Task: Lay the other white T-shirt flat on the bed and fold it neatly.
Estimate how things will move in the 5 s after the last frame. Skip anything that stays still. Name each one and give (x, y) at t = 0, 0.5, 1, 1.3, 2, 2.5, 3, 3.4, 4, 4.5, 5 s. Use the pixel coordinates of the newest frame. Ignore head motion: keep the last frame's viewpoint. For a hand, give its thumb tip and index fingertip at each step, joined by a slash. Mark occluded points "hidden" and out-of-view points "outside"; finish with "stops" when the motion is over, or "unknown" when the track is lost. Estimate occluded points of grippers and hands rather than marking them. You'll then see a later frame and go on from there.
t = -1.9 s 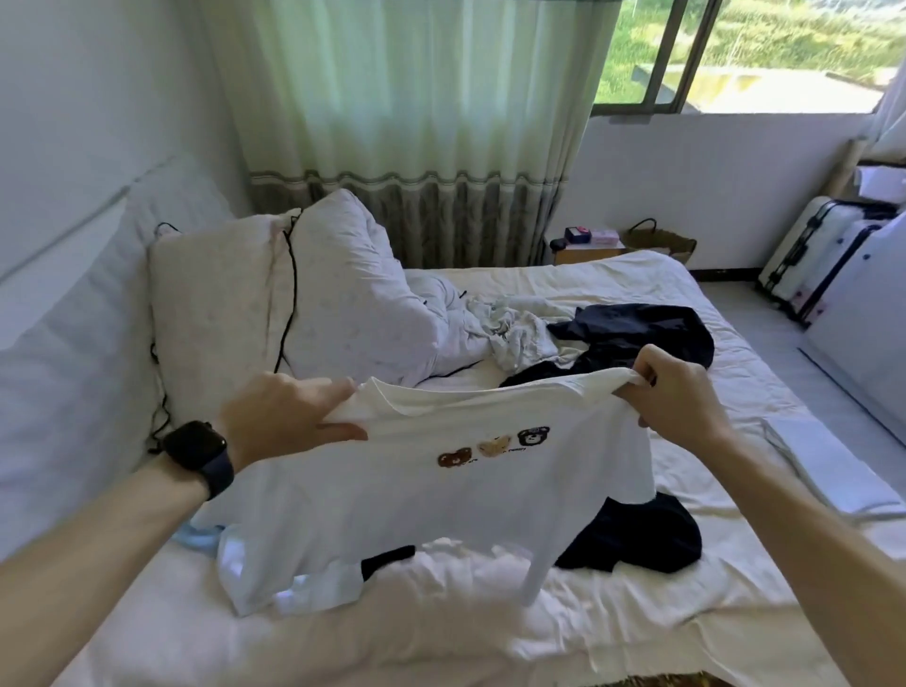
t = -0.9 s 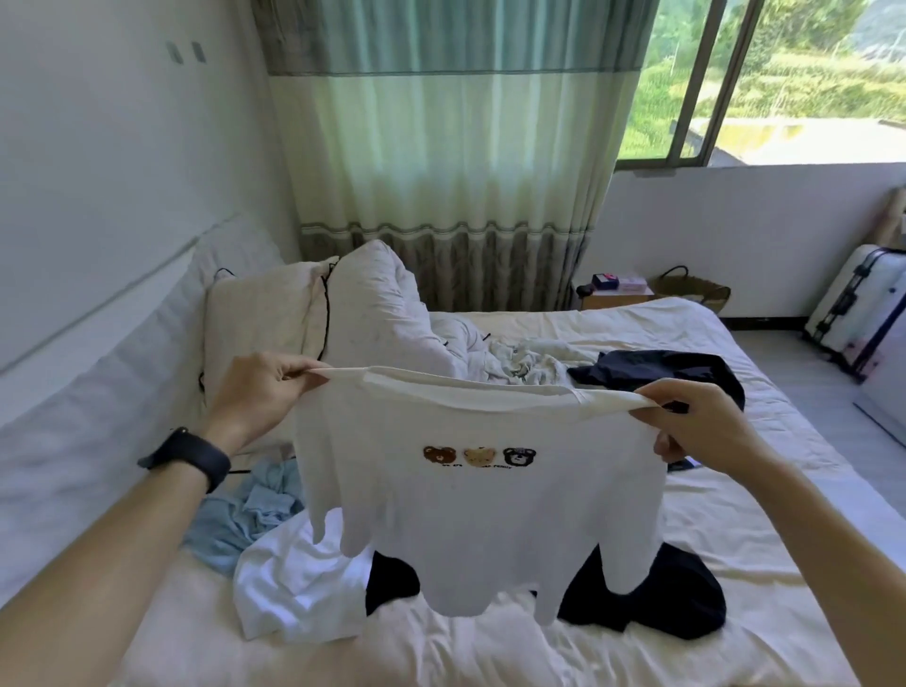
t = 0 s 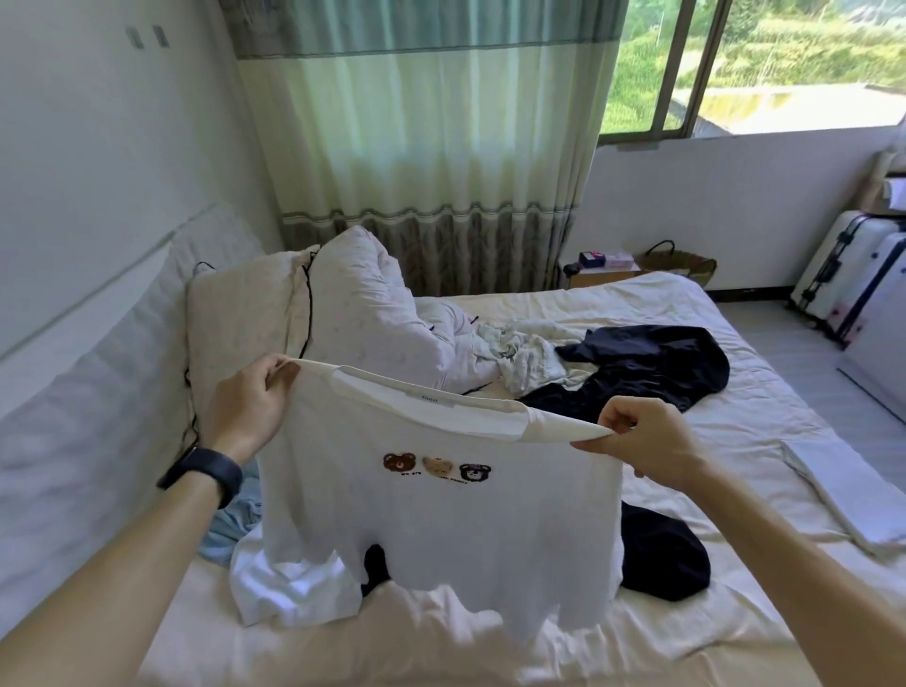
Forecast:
white T-shirt with bear print: (442, 514) (432, 519) (444, 600) (436, 639) (417, 507) (430, 538) (417, 522) (383, 526) (372, 526) (378, 537) (409, 534)
left hand: (291, 358)/(293, 371) (257, 386)/(266, 392) (216, 514)/(217, 505) (215, 496)/(202, 491) (348, 416)/(335, 426) (354, 481)/(344, 466) (318, 491)/(310, 491) (261, 489)/(258, 494) (283, 490)/(279, 496) (280, 518)/(275, 523) (384, 548)/(391, 528)
right hand: (573, 446)/(601, 441) (593, 404)/(594, 411) (652, 466)/(645, 484) (643, 454)/(639, 473) (502, 405)/(507, 418) (483, 464)/(498, 454) (353, 469)/(352, 449) (334, 460)/(337, 460) (300, 461)/(301, 462) (293, 475)/(294, 469) (425, 469)/(406, 476)

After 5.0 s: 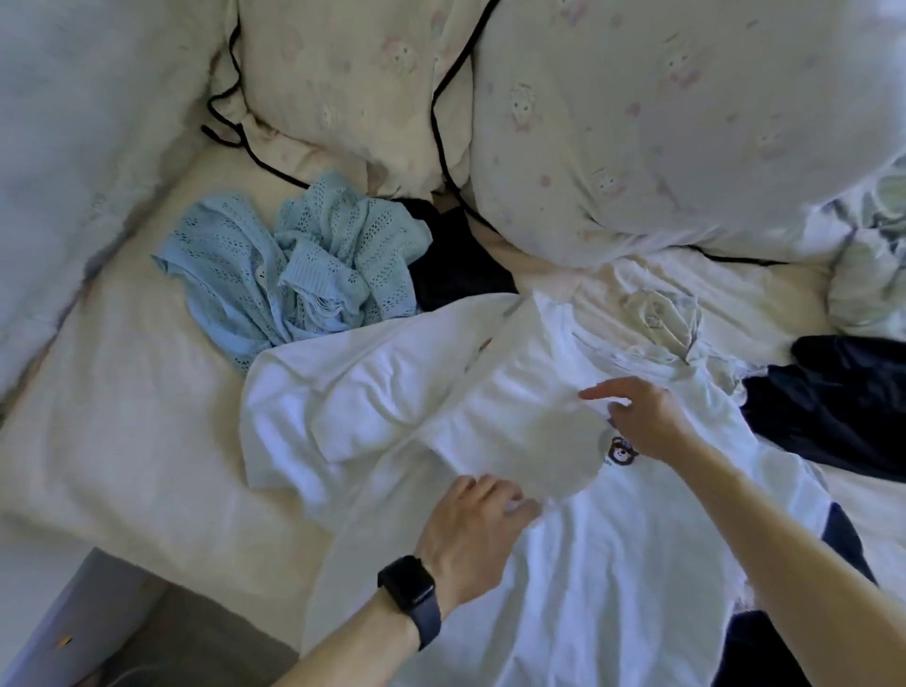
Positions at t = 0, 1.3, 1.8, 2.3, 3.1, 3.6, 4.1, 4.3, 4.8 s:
white T-shirt with bear print: (552, 545) (547, 520) (561, 528) (566, 538) (568, 540) (605, 559) (734, 592) (723, 591) (760, 611)
left hand: (500, 546)/(529, 525) (420, 402)/(410, 406) (498, 297)/(472, 308) (513, 420)/(515, 369) (496, 439)/(491, 389) (796, 509)/(797, 464) (836, 498)/(842, 492) (852, 523)/(836, 508) outside
right hand: (626, 415)/(584, 405) (507, 300)/(520, 295) (496, 438)/(503, 453) (535, 408)/(532, 438) (575, 428)/(599, 402) (787, 560)/(774, 570) (900, 646)/outside (893, 643)/(867, 652) (867, 640)/(862, 644)

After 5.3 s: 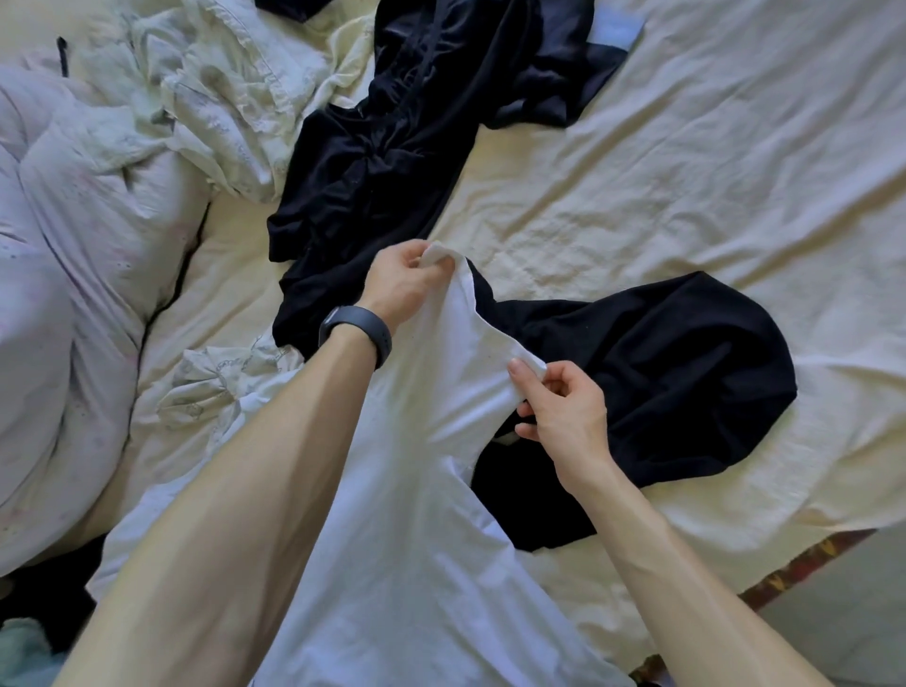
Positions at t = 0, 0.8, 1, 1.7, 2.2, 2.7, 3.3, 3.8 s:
white T-shirt with bear print: (375, 567) (341, 608) (304, 666) (305, 649) (319, 612) (328, 632) (333, 640) (334, 613)
left hand: (450, 255)/(451, 267) (376, 291)/(378, 285) (251, 468)/(236, 468) (315, 423)/(309, 433) (337, 395)/(330, 385) (314, 437)/(295, 429) (295, 532)/(273, 498) (359, 660)/(328, 616)
right hand: (513, 360)/(528, 384) (510, 383)/(518, 383) (430, 536)/(421, 534) (410, 500)/(415, 504) (419, 484)/(423, 489) (406, 541)/(423, 539) (416, 560)/(433, 576) (422, 611)/(414, 549)

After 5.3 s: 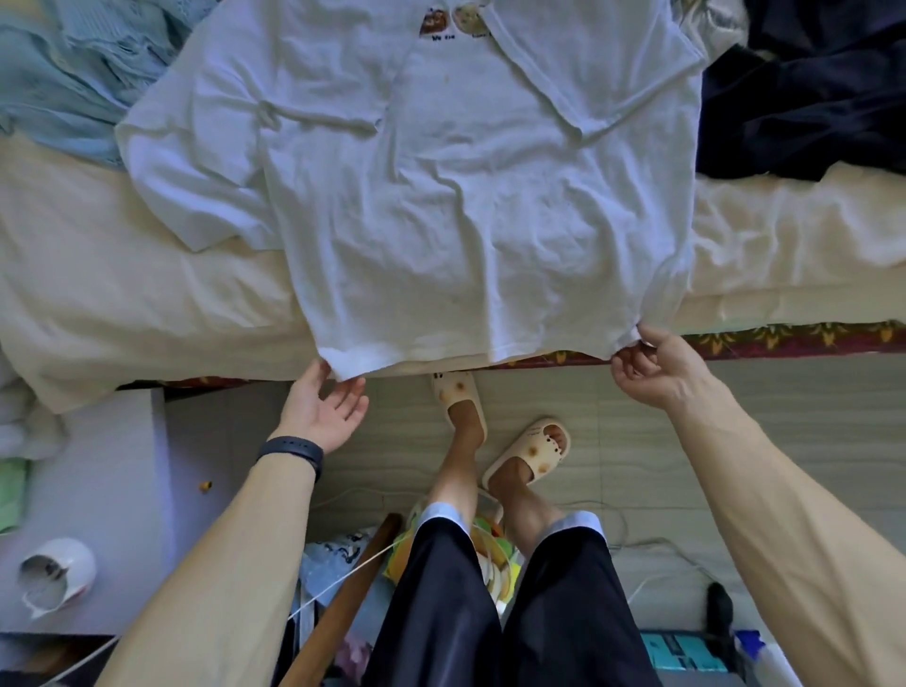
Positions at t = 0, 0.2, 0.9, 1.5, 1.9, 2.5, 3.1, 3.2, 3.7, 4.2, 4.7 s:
white T-shirt with bear print: (478, 135) (474, 133) (476, 128) (481, 133) (502, 178) (515, 192) (503, 107) (500, 102) (510, 100) (505, 76) (500, 78)
left hand: (324, 359)/(341, 358) (325, 368)/(324, 364) (310, 378)/(296, 367) (296, 382)/(282, 384) (258, 457)/(255, 446) (173, 325)/(166, 301) (246, 28)/(241, 59) (251, 15)/(246, 43) (260, 21)/(265, 67) outside/(264, 26) outside
right hand: (633, 322)/(630, 336) (663, 344)/(658, 355) (695, 357)/(698, 345) (746, 336)/(741, 326) (881, 405)/(872, 402) outside outside/(755, 5) outside outside outside outside

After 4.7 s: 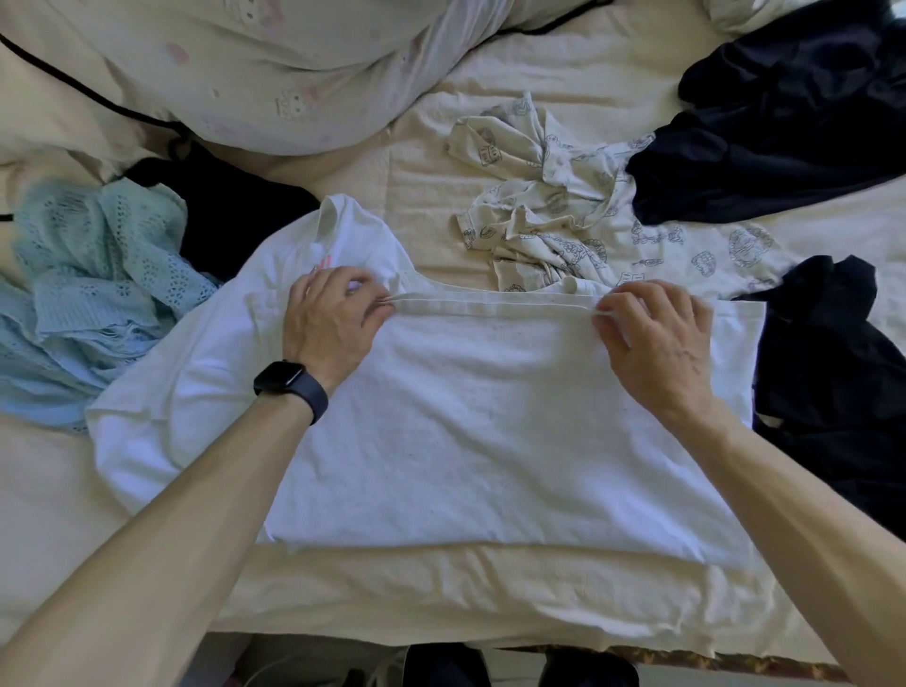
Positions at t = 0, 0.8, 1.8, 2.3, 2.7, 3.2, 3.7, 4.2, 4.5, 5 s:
white T-shirt with bear print: (503, 418) (499, 419) (506, 411) (507, 401) (510, 406) (499, 413) (489, 408) (502, 421) (530, 431) (534, 435)
left hand: (385, 304)/(376, 300) (364, 283)/(346, 299) (343, 279)/(325, 287) (439, 383)/(430, 326) (287, 487)/(237, 462) (235, 511)/(246, 523) (513, 535)/(492, 468) (617, 558)/(629, 495) (735, 538)/(735, 523) (710, 509)/(698, 512)
right hand: (604, 316)/(607, 309) (613, 293)/(620, 297) (650, 292)/(653, 289) (560, 370)/(578, 326) (620, 519)/(658, 480) (514, 499)/(516, 501) (682, 510)/(667, 508) (725, 524)/(708, 522) (758, 526)/(757, 533) (724, 372)/(702, 391)

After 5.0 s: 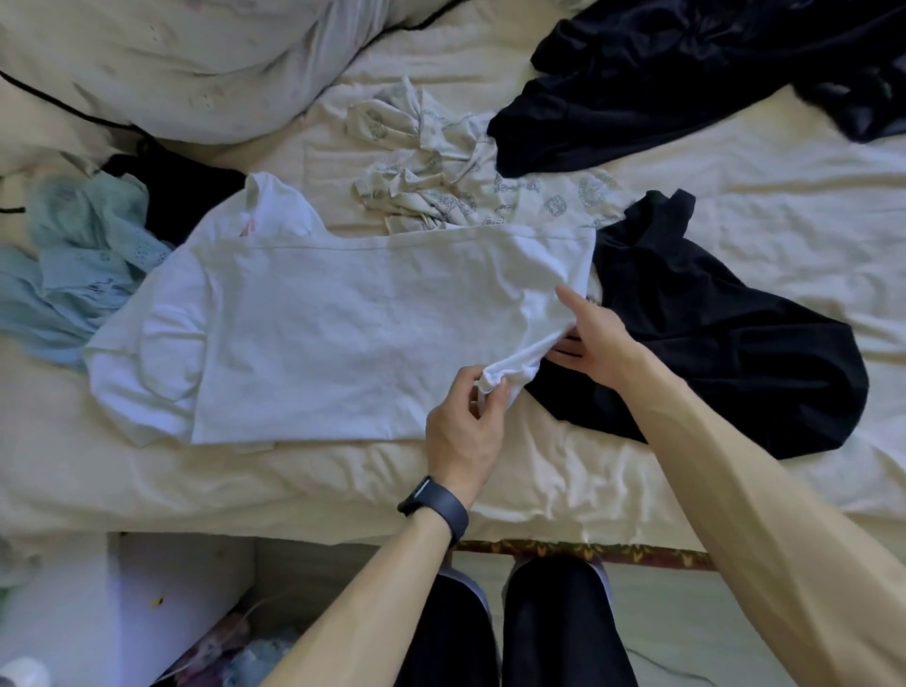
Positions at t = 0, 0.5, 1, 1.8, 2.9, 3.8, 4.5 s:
white T-shirt with bear print: (385, 337) (360, 338) (345, 337) (271, 347) (263, 346) (295, 341) (314, 348)
left hand: (503, 378)/(497, 383) (450, 371)/(452, 381) (415, 371)/(414, 388) (241, 416)/(241, 425) (200, 406)/(195, 405) (324, 276)/(323, 226) (367, 255)/(369, 228)
right hand: (551, 288)/(548, 309) (543, 276)/(552, 288) (519, 278)/(531, 274) (317, 254)/(331, 248) (201, 284)/(206, 283) (356, 414)/(361, 424) (365, 427)/(376, 430)

